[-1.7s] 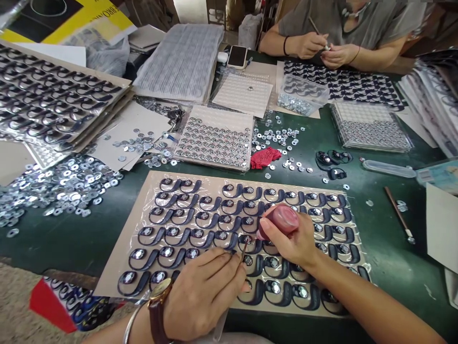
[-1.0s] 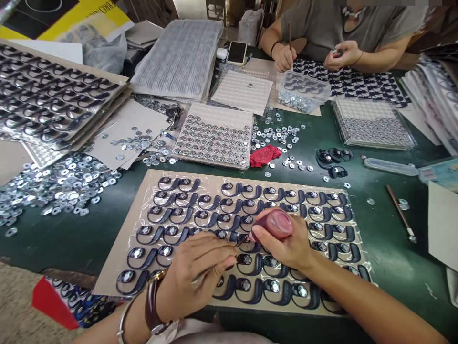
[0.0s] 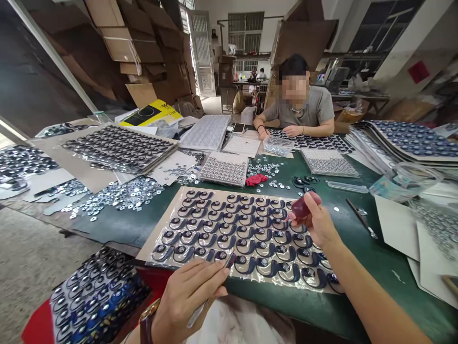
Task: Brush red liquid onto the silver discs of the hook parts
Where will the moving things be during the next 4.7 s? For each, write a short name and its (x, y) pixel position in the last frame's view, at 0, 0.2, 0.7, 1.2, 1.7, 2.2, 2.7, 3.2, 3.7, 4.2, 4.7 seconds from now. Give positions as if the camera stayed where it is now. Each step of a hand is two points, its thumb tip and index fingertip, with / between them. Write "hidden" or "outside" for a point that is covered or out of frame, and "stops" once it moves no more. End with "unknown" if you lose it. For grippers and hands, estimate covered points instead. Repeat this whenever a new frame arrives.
red liquid squeeze bottle: (303, 207) (307, 204) (265, 188) (257, 193) (257, 195) (259, 194) (261, 194) (261, 193) (259, 196) (259, 186) (259, 185)
thin brush: (209, 296) (208, 273) (234, 210) (240, 211) (241, 211) (242, 213) (242, 211) (241, 211) (227, 205) (226, 202) (243, 199)
left hand: (219, 285)/(230, 274) (216, 268)/(224, 256) (232, 222)/(238, 216) (240, 222)/(244, 217) (240, 224)/(244, 218) (238, 225)/(244, 218) (238, 223)/(244, 217) (236, 223)/(244, 215) (232, 207)/(239, 203) (232, 203)/(238, 202) (242, 208)/(247, 204)
right hand: (306, 195)/(296, 207) (310, 193)/(299, 202) (259, 186)/(260, 189) (249, 195)/(250, 194) (248, 198)/(249, 196) (250, 196)/(251, 195) (251, 194)/(253, 195) (251, 194)/(253, 196) (249, 197)/(250, 197) (249, 189)/(251, 192) (250, 187)/(252, 186)

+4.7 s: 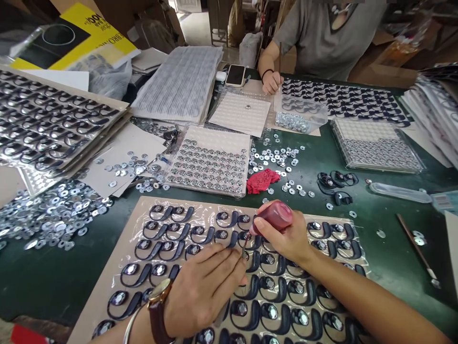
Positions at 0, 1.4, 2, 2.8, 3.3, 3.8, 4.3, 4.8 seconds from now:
red liquid squeeze bottle: (273, 218) (275, 214) (272, 219) (274, 198) (268, 201) (268, 199) (269, 199) (273, 198)
thin brush: (243, 249) (243, 247) (218, 253) (239, 232) stops
left hand: (241, 278)/(251, 265) (235, 274)/(249, 263) (231, 250)/(242, 246) (237, 255)/(247, 244) (243, 259)/(249, 245) stops
right hand: (256, 222)/(258, 217) (260, 215)/(263, 220) (257, 222)/(258, 221) (260, 196)/(260, 204) (254, 201)/(254, 204) (255, 199)/(254, 206) (256, 198)/(257, 203) (259, 196)/(261, 200)

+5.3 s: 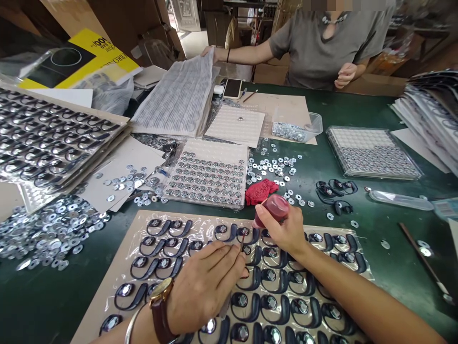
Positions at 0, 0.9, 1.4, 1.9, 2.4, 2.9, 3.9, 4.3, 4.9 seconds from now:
red liquid squeeze bottle: (272, 211) (268, 214) (335, 235) (452, 340) (273, 233) (231, 223) outside outside outside
thin brush: (241, 248) (215, 260) (165, 326) outside outside (165, 317) outside outside outside
cardboard sheet of hook parts with silver discs: (229, 284) (229, 284) (229, 284) (218, 285) (208, 282) stops
left hand: (240, 274)/(250, 262) (229, 254)/(241, 247) (184, 309)/(198, 300) outside outside outside/(166, 330) outside outside outside
right hand: (258, 209)/(267, 219) (255, 214)/(257, 222) (328, 227)/(319, 232) (453, 322)/(439, 328) (270, 220)/(263, 234) (219, 221)/(224, 237) outside outside outside

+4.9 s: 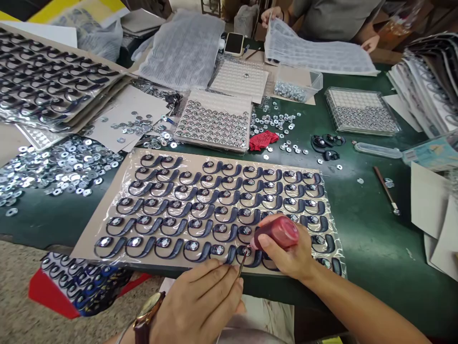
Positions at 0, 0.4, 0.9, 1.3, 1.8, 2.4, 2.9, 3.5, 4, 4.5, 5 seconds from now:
red liquid squeeze bottle: (276, 234) (281, 232) (281, 231) (282, 233) (278, 240) (332, 229) (274, 206) (270, 208) (273, 206) stops
thin brush: (240, 268) (242, 265) (240, 266) (235, 274) (213, 277) (212, 291) (241, 237) (242, 238) (242, 237) (243, 236) (239, 240)
left hand: (239, 304)/(245, 285) (238, 298)/(245, 282) (234, 298)/(244, 283) (229, 296)/(242, 279) (224, 272)/(240, 266) (226, 278)/(243, 273) (240, 265)/(247, 252) (247, 267)/(248, 254) (247, 260)/(248, 251) (247, 258)/(249, 250) (234, 258)/(245, 248)
right hand: (260, 238)/(261, 229) (263, 235)/(264, 227) (265, 233)/(266, 229) (266, 236)/(266, 232) (261, 245)/(264, 236) (311, 238)/(305, 223) (258, 214)/(259, 203) (255, 217)/(255, 208) (258, 211)/(259, 204) (259, 207)/(260, 203) (260, 207)/(261, 207)

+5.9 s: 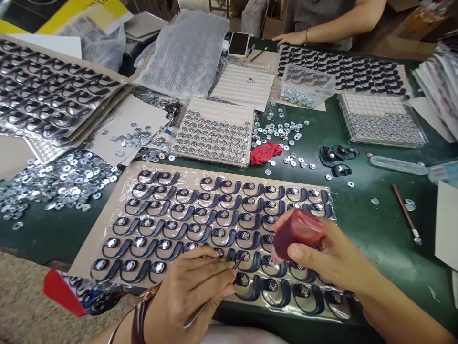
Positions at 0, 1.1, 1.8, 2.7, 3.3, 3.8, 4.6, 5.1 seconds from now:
red liquid squeeze bottle: (297, 234) (270, 219) (276, 214) (273, 220) (305, 204) (287, 190) (272, 197) (276, 195)
thin brush: (211, 296) (241, 253) (242, 250) (215, 259) (216, 266) (240, 238) (243, 229) (244, 226)
left hand: (225, 285)/(242, 278) (244, 279)/(249, 264) (239, 282)/(247, 265) (226, 256)/(242, 248) (228, 259)/(243, 254) (235, 259)/(246, 244) (245, 255)/(250, 241) (247, 251)/(250, 239)
right hand: (287, 251)/(287, 247) (253, 226)/(256, 215) (258, 219)/(261, 212) (255, 228)/(260, 220) (296, 210)/(296, 221) (272, 199)/(271, 193) (256, 204)/(259, 195) (260, 200)/(262, 193)

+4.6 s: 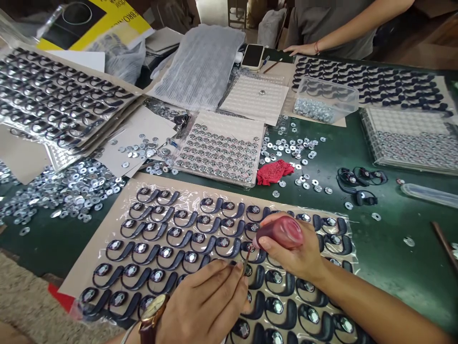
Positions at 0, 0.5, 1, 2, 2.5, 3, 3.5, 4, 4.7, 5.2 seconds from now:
red liquid squeeze bottle: (280, 233) (285, 230) (286, 228) (292, 239) (311, 229) (286, 210) (282, 211) (289, 210) stops
thin brush: (244, 268) (245, 263) (245, 265) (214, 272) (242, 267) (250, 242) stops
left hand: (243, 304)/(251, 285) (246, 301)/(251, 284) (241, 299)/(249, 285) (226, 270)/(241, 264) (240, 301)/(248, 282) (251, 272)/(257, 257) (253, 278)/(259, 260) (249, 279)/(258, 258) (249, 279)/(256, 259) (250, 272)/(258, 257)
right hand: (261, 239)/(264, 228) (266, 234)/(269, 224) (267, 231)/(269, 229) (271, 245)/(274, 234) (303, 230)/(300, 241) (269, 212)/(270, 205) (266, 214)/(268, 208) (271, 212)/(274, 204) (272, 208)/(275, 204) (273, 208)/(274, 210)

